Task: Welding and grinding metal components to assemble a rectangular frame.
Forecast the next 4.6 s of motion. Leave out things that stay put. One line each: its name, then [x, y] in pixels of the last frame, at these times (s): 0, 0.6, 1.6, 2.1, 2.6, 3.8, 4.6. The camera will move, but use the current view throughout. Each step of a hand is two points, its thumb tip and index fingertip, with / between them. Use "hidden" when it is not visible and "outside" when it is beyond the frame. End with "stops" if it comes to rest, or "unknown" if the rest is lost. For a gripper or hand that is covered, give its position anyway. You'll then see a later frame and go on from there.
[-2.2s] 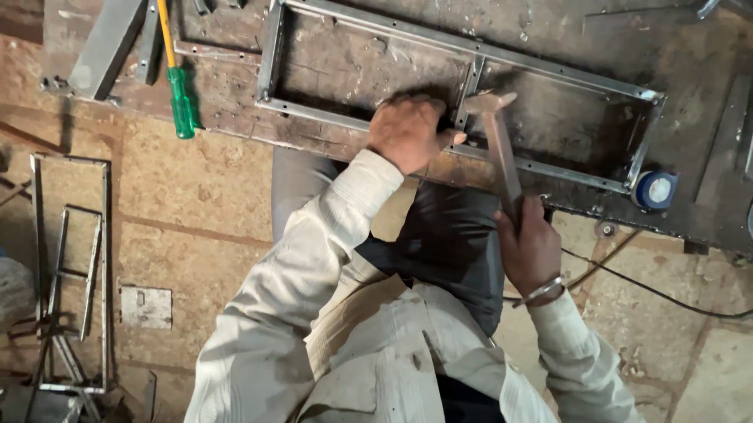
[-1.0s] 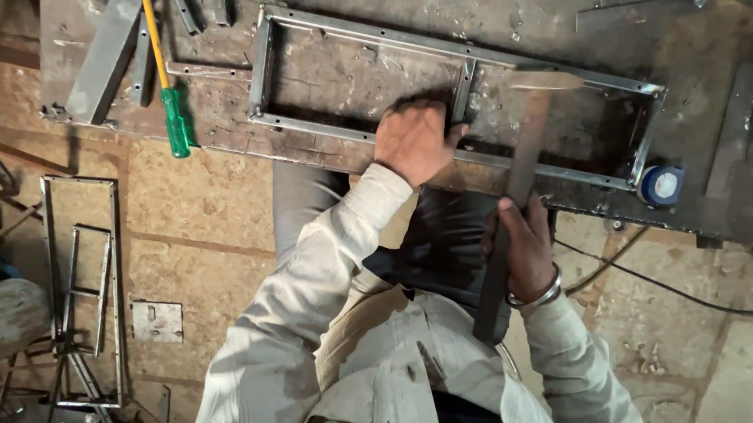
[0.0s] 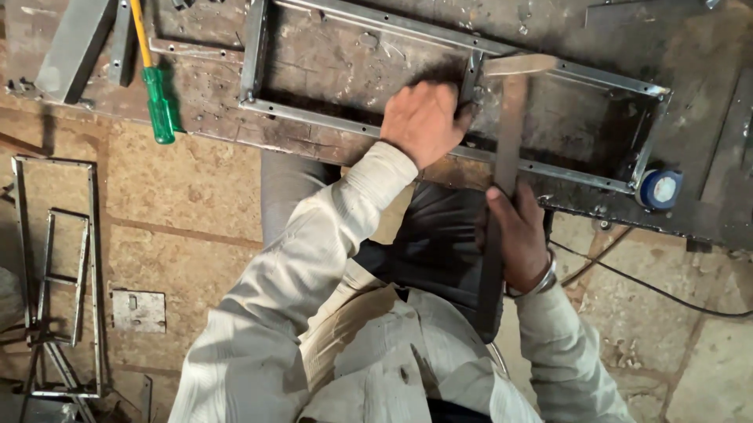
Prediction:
long-handled hammer: [504, 182] [528, 170] [528, 209] [531, 211] [510, 197] [512, 198] [513, 205]
left hand: [471, 113]/[445, 107] [467, 104]/[435, 109] [448, 200]/[438, 158] [442, 182]/[462, 137] [442, 187]/[461, 142] [439, 179]/[458, 133] [457, 177]/[454, 122]
right hand: [490, 193]/[493, 192] [509, 192]/[515, 189] [513, 232]/[517, 230] [517, 236]/[521, 231] [498, 227]/[524, 206] [498, 227]/[513, 219] [498, 231]/[512, 223]

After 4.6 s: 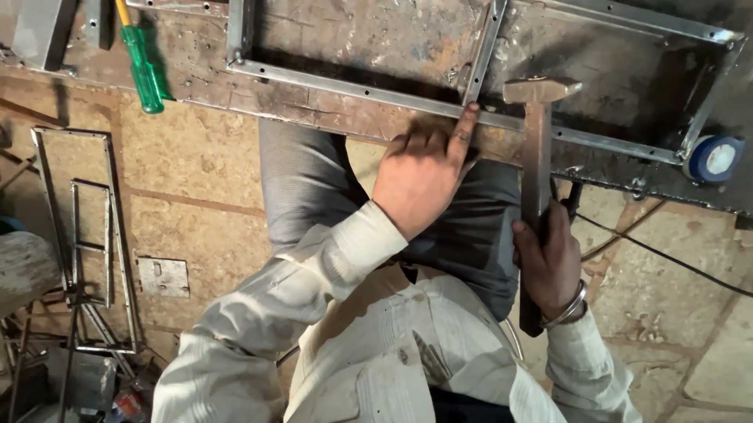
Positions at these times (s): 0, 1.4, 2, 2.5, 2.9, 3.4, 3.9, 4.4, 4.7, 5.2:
long-handled hammer: [535, 194] [531, 150] [599, 189] [613, 209] outside outside stops
black welding torch: [573, 200] [573, 200] [573, 200] [573, 200] [573, 200] [573, 200] [572, 264] [686, 273] [641, 240] [582, 203]
left hand: [473, 161]/[470, 100] [495, 56]/[463, 56] [525, 56]/outside [526, 61]/outside [525, 82]/[507, 11] [310, 133]/[303, 93] [477, 200]/[472, 163] [468, 194]/[456, 163] [521, 237]/[499, 203] [552, 279]/[544, 188]
right hand: [517, 220]/[533, 212] [514, 161]/[508, 158] [570, 202]/[564, 193] [574, 225]/[563, 215] [708, 208]/[719, 200] outside [548, 277]/[576, 267] [687, 323]/[654, 274] [654, 277]/[639, 258] [611, 240]/[610, 245]

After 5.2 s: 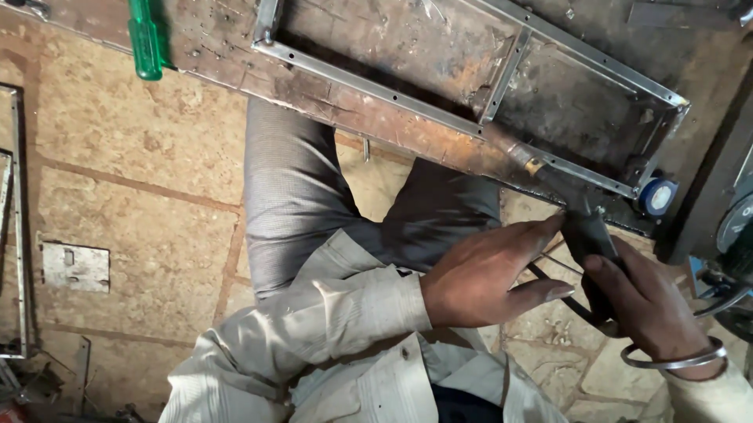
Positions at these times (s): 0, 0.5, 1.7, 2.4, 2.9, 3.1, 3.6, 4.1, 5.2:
black welding torch: [582, 226] [580, 224] [595, 161] [594, 152] [584, 183] [574, 190] [589, 169] [587, 169] [582, 174]
left hand: [566, 293]/[559, 209] [564, 290]/[558, 207] [590, 237]/[567, 149] [590, 237]/[572, 141] [584, 266]/[570, 176] [584, 276]/[567, 189] [592, 251]/[577, 168] [581, 250]/[572, 163] [582, 255]/[572, 172]
right hand: [592, 260]/[585, 263] [586, 257]/[582, 257] [597, 190]/[584, 207] [596, 185]/[577, 193] [582, 215]/[567, 227] [571, 220]/[565, 214] [582, 195]/[571, 206] [579, 194]/[568, 199] [581, 205]/[565, 194]

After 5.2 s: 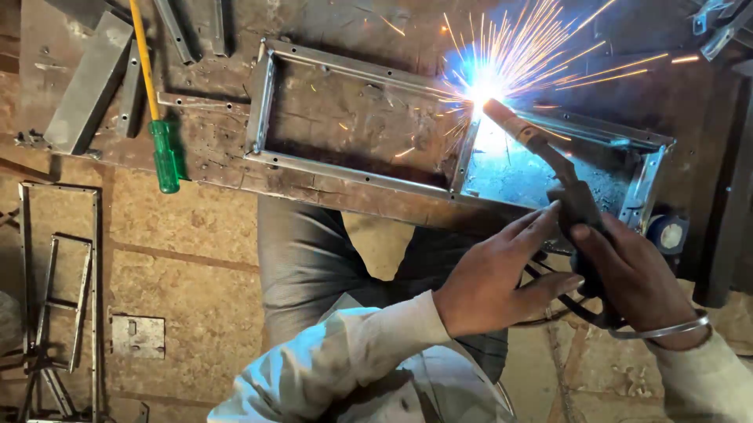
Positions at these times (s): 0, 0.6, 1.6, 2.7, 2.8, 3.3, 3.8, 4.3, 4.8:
black welding torch: [573, 197] [566, 271] [571, 286] [553, 286] [551, 286] [548, 285] [584, 319] [577, 354] [619, 334]
left hand: [575, 286]/[550, 202] [535, 369]/[535, 285] [533, 375]/[533, 290] [531, 368]/[536, 300] [531, 370]/[535, 300] [528, 367]/[530, 293] [525, 364]/[529, 308] [478, 298]/[481, 260] [430, 279]/[430, 245]
right hand: [581, 228]/[569, 217] [575, 297]/[576, 296] [574, 313]/[570, 301] [560, 313]/[562, 313] [559, 312]/[560, 314] [557, 312]/[548, 300] [585, 346]/[568, 337] [570, 366]/[574, 347] [607, 340]/[589, 342]

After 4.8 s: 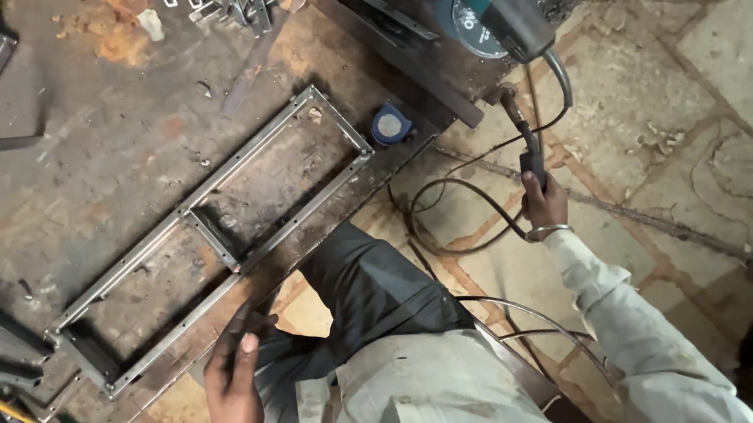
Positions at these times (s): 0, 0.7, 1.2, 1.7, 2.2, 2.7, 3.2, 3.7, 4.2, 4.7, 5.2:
black welding torch: [531, 159] [517, 114] [541, 128] hidden hidden hidden hidden [487, 142] stops
rectangular steel frame with crossbar: [214, 239] [214, 239] [214, 239] [214, 239] [220, 233] [226, 217] [212, 197] [204, 215] [190, 184] [220, 200] [254, 183]
left hand: [252, 336]/[248, 304] [234, 343]/[232, 311] [199, 357]/[193, 327] outside [91, 355]/[83, 370] [89, 330]/[72, 342] [79, 332]/[77, 337] [66, 322]/[60, 330] outside [51, 380]/[27, 363] [178, 334]/[140, 316]
right hand: [527, 173]/[526, 185] [516, 123]/[518, 125] [516, 161]/[529, 152] [292, 281]/[288, 255] [331, 227]/[340, 198] [269, 328]/[251, 298] [132, 356]/[121, 334] [283, 119]/[324, 101] [329, 67]/[345, 59] [373, 101]/[358, 81] [366, 72]/[371, 57]

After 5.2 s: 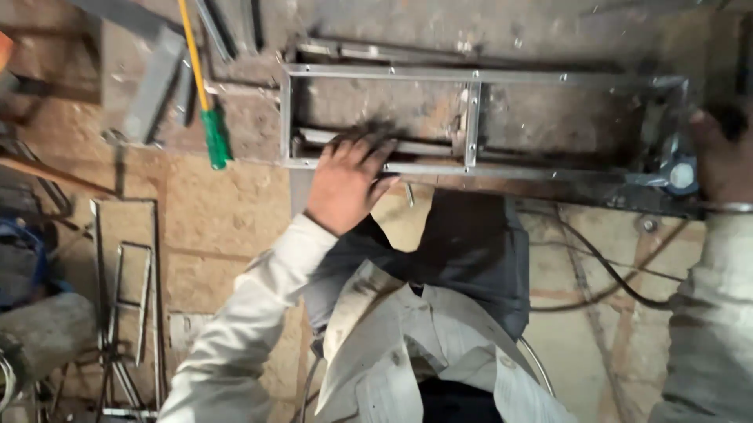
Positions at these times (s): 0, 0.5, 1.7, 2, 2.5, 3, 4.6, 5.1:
rectangular steel frame with crossbar: [473, 123] [472, 118] [464, 108] [462, 116] outside outside outside outside
left hand: [395, 175]/[389, 137] [394, 173]/[391, 140] [398, 169]/[391, 134] [415, 123]/[405, 75] outside outside [101, 101]/[124, 103] [203, 31]/outside
right hand: [693, 132]/[704, 126] [443, 212]/[471, 159] [637, 228]/[646, 239] [542, 249]/[553, 250] [513, 253]/[520, 234] [526, 265]/[539, 253] unknown

